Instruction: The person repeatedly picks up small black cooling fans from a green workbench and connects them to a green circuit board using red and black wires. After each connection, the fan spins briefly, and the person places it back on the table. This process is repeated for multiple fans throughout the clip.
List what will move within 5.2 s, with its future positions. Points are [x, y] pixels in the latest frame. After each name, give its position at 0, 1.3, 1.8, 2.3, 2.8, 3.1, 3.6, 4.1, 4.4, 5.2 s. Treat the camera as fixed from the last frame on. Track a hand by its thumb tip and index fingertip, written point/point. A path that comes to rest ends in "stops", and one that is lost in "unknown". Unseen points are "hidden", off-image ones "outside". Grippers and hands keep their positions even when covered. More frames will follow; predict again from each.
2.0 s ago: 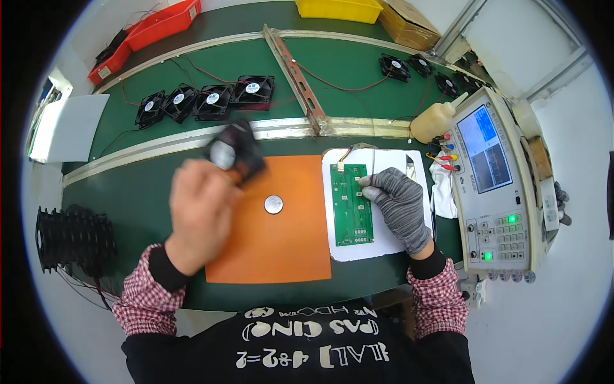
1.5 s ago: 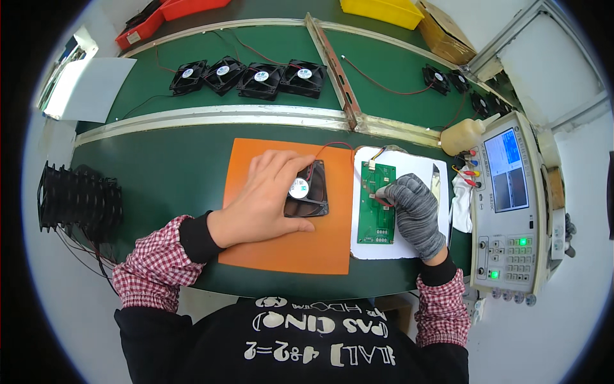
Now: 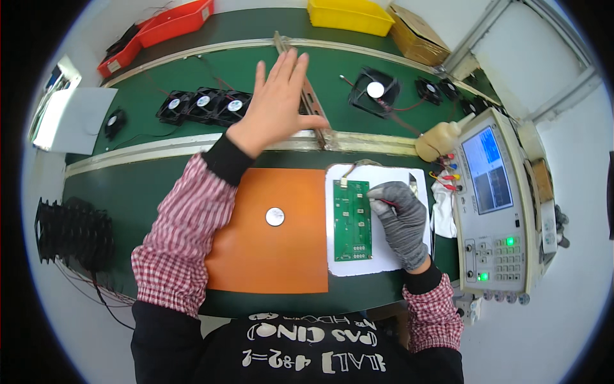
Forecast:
black cooling fan: hidden [288, 232] [290, 263] [297, 340] [422, 79] stops
black cooling fan: [233, 108] [233, 108] [233, 108] [233, 108] [299, 105] [305, 125] [223, 135] [274, 201] [283, 214] [218, 295]
left hand: [317, 122]/[306, 61] [284, 260]/[300, 197] [208, 361]/[253, 347] [238, 344]/[234, 299] [309, 128]/[307, 98] [293, 158]/[297, 148] [213, 177]/[221, 164] [249, 227]/[262, 222] [275, 244]/[277, 182] [212, 271]/[255, 297]
right hand: [373, 205]/[373, 197] [366, 214]/[359, 208] [362, 215]/[357, 209] [356, 215]/[356, 209] [356, 204]/[361, 194] [365, 208]/[378, 182] [368, 200]/[367, 192] [368, 207]/[368, 199] [356, 213]/[368, 207] [352, 213]/[366, 209]

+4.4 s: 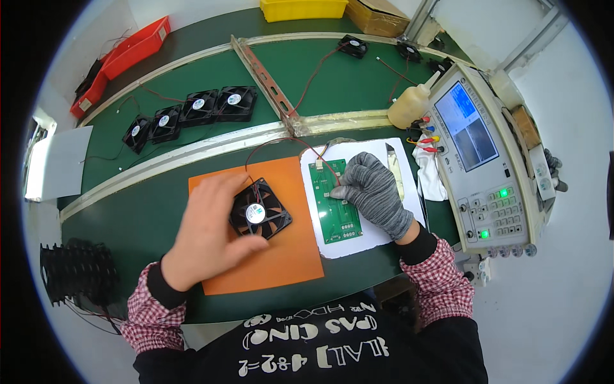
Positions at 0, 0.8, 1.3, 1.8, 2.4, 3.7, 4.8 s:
black cooling fan: [259, 211] [186, 301] [333, 152] [355, 53] stops
black cooling fan: [235, 103] [235, 103] [235, 103] [315, 195] [146, 137] [189, 320] [400, 55]
black cooling fan: [200, 108] [200, 108] [200, 108] [200, 108] [200, 108] [200, 108] [187, 149]
left hand: [260, 244]/[247, 181] [189, 282]/[239, 300] [315, 177]/[310, 111] [313, 199]/[337, 156] [134, 126]/[130, 132] [213, 344]/[237, 285] [194, 177]/[211, 150]
right hand: [337, 194]/[348, 185] [333, 195]/[346, 188] [338, 192]/[346, 182] [341, 196]/[346, 152] [354, 212]/[348, 201] [343, 192]/[339, 187] [359, 184]/[350, 172]

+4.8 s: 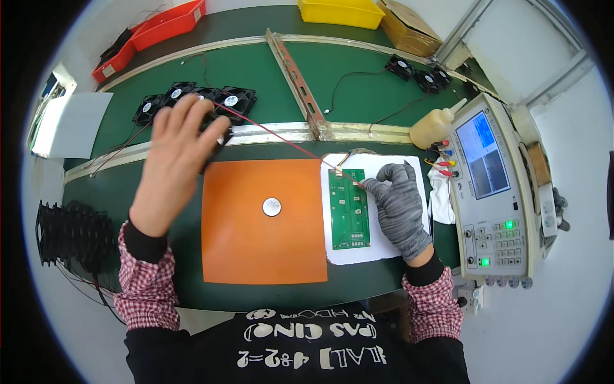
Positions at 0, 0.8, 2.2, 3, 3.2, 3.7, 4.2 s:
black cooling fan: [213, 134] [280, 212] [366, 59] stops
black cooling fan: [234, 103] [234, 103] hidden [277, 213] [279, 216] [224, 316] [298, 292]
left hand: [213, 164]/[235, 140] [290, 238]/[292, 182] [332, 245]/[365, 237] [263, 212]/[272, 165] [287, 244]/[287, 184] [238, 325]/[263, 332] [291, 279]/[300, 243]
right hand: [372, 196]/[366, 183] [358, 202]/[347, 194] [361, 207]/[369, 181] [361, 201]/[357, 193] [357, 202]/[350, 198] stops

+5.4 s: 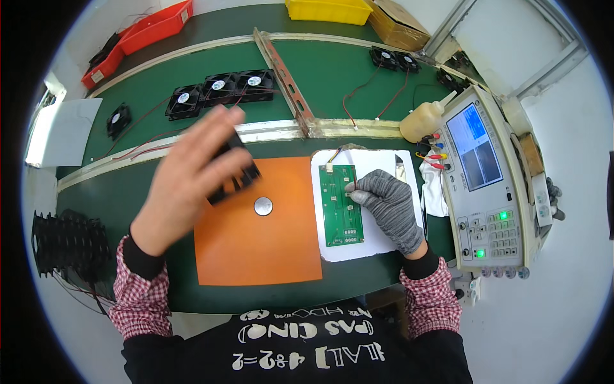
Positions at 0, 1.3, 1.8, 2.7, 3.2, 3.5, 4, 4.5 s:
black cooling fan: [230, 168] [287, 261] [192, 323] [357, 54] stops
black cooling fan: [255, 84] [255, 84] [255, 84] [369, 212] [255, 207] [277, 218] [274, 210] [253, 315]
left hand: [217, 178]/[241, 158] [278, 274]/[273, 244] [218, 310]/[240, 288] [329, 233]/[328, 124] [248, 180]/[246, 183] [276, 239]/[278, 180] [281, 245]/[283, 180] [258, 330]/[260, 296]
right hand: [354, 196]/[353, 187] [353, 201]/[346, 195] [353, 197]/[348, 189] [353, 274]/[337, 255] [355, 199]/[352, 189] [353, 197]/[349, 188] [348, 199]/[354, 191] [347, 202]/[351, 192]

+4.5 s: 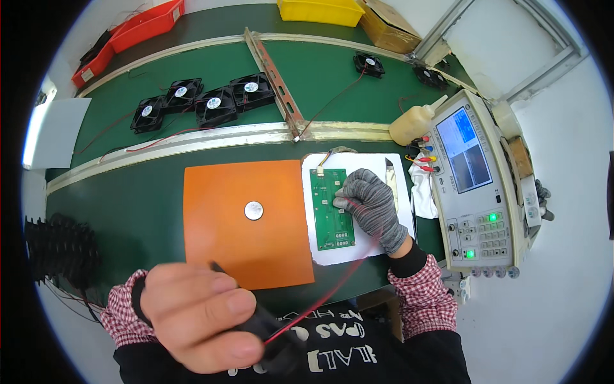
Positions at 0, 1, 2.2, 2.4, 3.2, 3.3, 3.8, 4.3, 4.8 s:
black cooling fan: [254, 326] [430, 90] stops
black cooling fan: [252, 90] [252, 90] [268, 212] [268, 215] [221, 324] [294, 305] [409, 69] stops
black cooling fan: [216, 107] [216, 107] [216, 107] [216, 107] [216, 107] [216, 107] [216, 107] [344, 278] [257, 202]
left hand: [256, 338]/[258, 306] [323, 123]/[325, 111] [261, 213]/[257, 179] [274, 245]/[277, 179] [246, 326]/[276, 290] [268, 308]/[267, 255] [309, 121]/[310, 102] [310, 295]/[340, 294] [231, 206]/[264, 198]
right hand: [337, 205]/[340, 195] [342, 191]/[348, 180] [344, 197]/[341, 188] [345, 200]/[339, 193] [341, 202]/[336, 197] [339, 201]/[334, 197] [349, 188]/[352, 176] [329, 220]/[324, 197] [341, 199]/[340, 190]

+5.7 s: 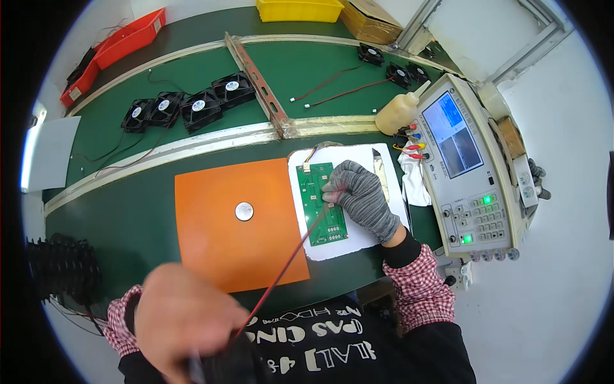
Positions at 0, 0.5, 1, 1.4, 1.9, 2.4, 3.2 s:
black cooling fan: [228, 363] [213, 335] [297, 49] stops
black cooling fan: [233, 89] [233, 89] [233, 92] [233, 129] [243, 213] [247, 218] [257, 279]
left hand: [223, 352]/[227, 322] [207, 305]/[179, 273] [240, 106]/[228, 68] [287, 297]/[316, 295] [226, 217]/[254, 204] [258, 240]/[254, 183] [272, 298]/[248, 222]
right hand: [326, 199]/[329, 189] [325, 199]/[327, 189] [330, 181]/[338, 160] [320, 214]/[310, 196] [328, 192]/[328, 184] [323, 199]/[326, 190] [323, 198]/[327, 189]

